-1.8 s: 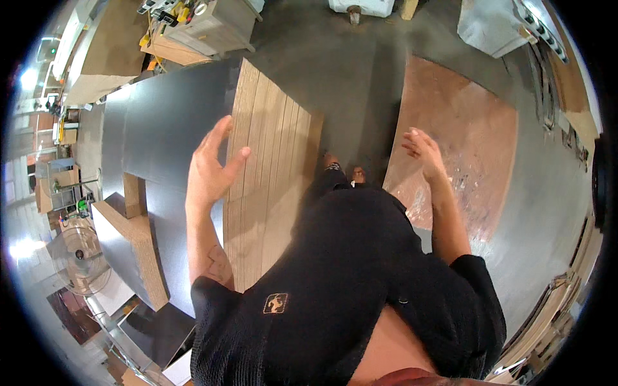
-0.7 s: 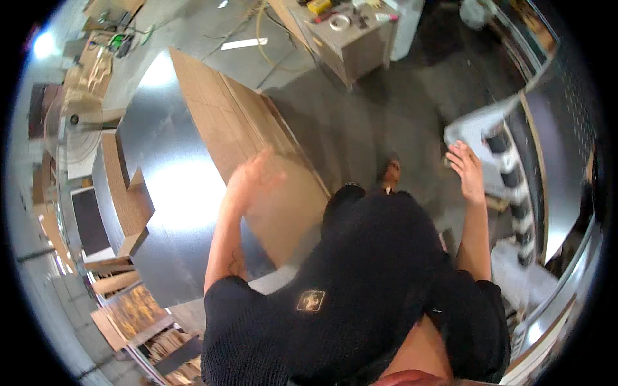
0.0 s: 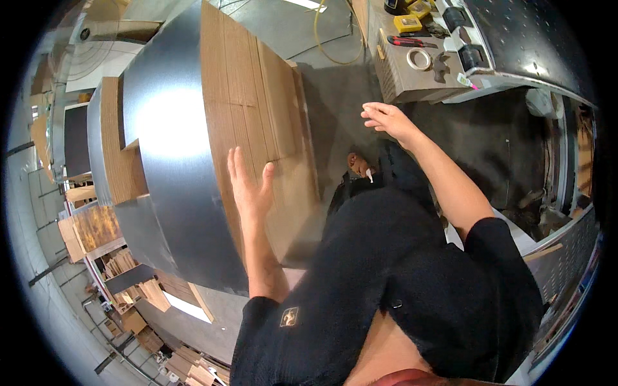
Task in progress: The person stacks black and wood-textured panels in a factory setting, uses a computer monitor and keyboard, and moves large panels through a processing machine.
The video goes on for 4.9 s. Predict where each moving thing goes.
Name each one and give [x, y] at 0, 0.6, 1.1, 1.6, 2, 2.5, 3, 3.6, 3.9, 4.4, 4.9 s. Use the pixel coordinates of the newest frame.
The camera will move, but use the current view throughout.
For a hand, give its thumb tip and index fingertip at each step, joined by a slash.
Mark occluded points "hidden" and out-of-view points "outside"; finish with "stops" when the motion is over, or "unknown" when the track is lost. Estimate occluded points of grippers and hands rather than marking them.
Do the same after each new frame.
left hand: [269, 166]/[238, 148] [256, 162]/[229, 159] [237, 156]/[223, 144] [238, 151]/[218, 148] [234, 157]/[214, 153] [232, 157]/[216, 152] unknown
right hand: [365, 109]/[363, 109] [313, 95]/[316, 95] [290, 81]/[290, 76] [286, 73]/[281, 69] [282, 74]/[280, 72] [281, 74]/[279, 72] [279, 74]/[279, 72] [276, 73]/[278, 70] [274, 71]/[276, 69] [271, 69]/[274, 65] [270, 68]/[272, 64]

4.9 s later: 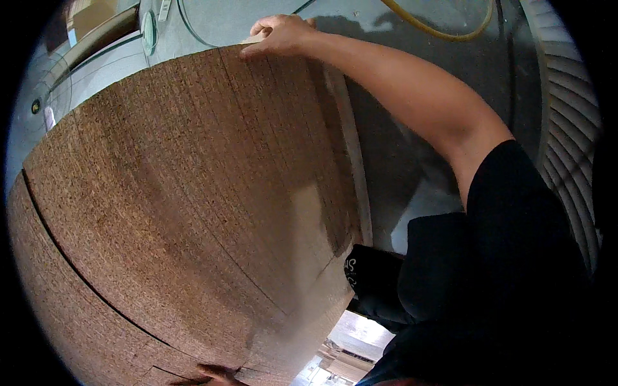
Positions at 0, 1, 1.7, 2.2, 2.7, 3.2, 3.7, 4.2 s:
right hand: [239, 61]/[255, 35] [217, 59]/[207, 44] [196, 68]/[182, 58] [180, 89]/[176, 64] [167, 105]/[157, 83] [152, 118]/[133, 98] [127, 138]/[115, 97] [120, 156]/[103, 125]

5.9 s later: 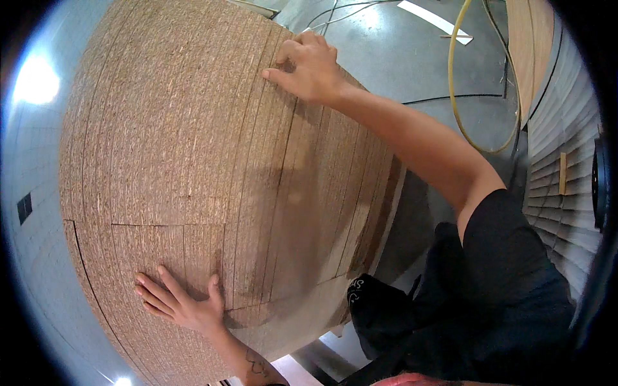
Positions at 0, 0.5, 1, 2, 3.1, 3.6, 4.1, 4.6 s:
right hand: [269, 75]/[282, 62] [254, 68]/[261, 52] [242, 65]/[244, 40] [215, 61]/[215, 36] [173, 52]/[187, 33] [158, 49]/[171, 10] [146, 54]/[162, 27] [135, 51]/[143, 9]

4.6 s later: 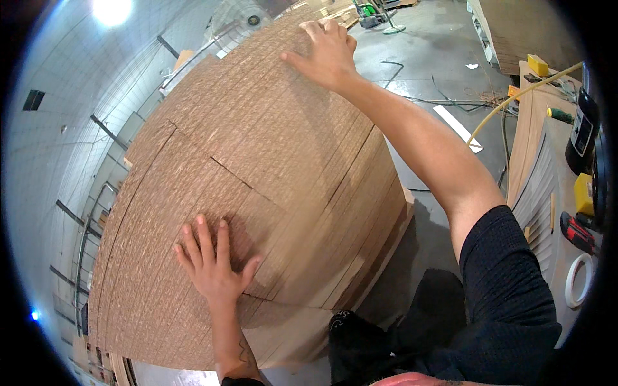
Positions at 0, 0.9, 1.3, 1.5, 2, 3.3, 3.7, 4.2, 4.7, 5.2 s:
left hand: [259, 254]/[220, 223] [260, 253]/[220, 221] [263, 274]/[229, 239] [267, 278]/[237, 241] outside/[340, 381] unknown
right hand: [284, 56]/[301, 31] [269, 41]/[297, 9] [270, 52]/[309, 17] [277, 78]/[328, 52] [448, 353]/[486, 250] unknown

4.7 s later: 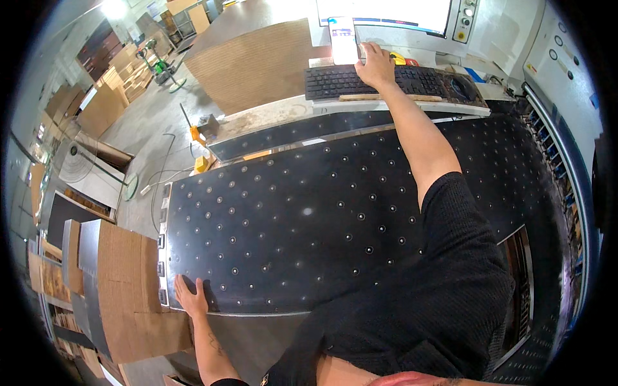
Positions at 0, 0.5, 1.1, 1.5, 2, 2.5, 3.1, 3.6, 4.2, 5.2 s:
right hand: [359, 59]/[364, 43] [349, 62]/[346, 53] [353, 69]/[350, 64] [357, 48]/[357, 39] [344, 41]/[343, 30] [345, 35]/[344, 21] [344, 51]/[341, 38] [355, 58]/[351, 53] [355, 59]/[351, 55] [361, 52]/[358, 42]

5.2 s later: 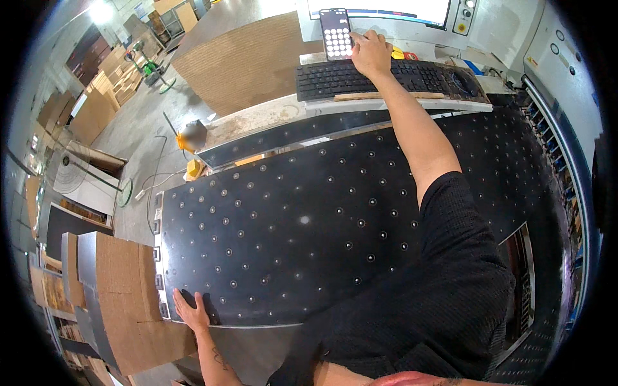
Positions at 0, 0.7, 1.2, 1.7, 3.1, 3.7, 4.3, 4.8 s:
right hand: [356, 47]/[352, 36] [338, 55]/[333, 45] [353, 51]/[349, 42] [357, 51]/[353, 45] [355, 52]/[351, 47] [297, 68]/[300, 62] [300, 170]/[299, 166] [298, 175]/[297, 170]

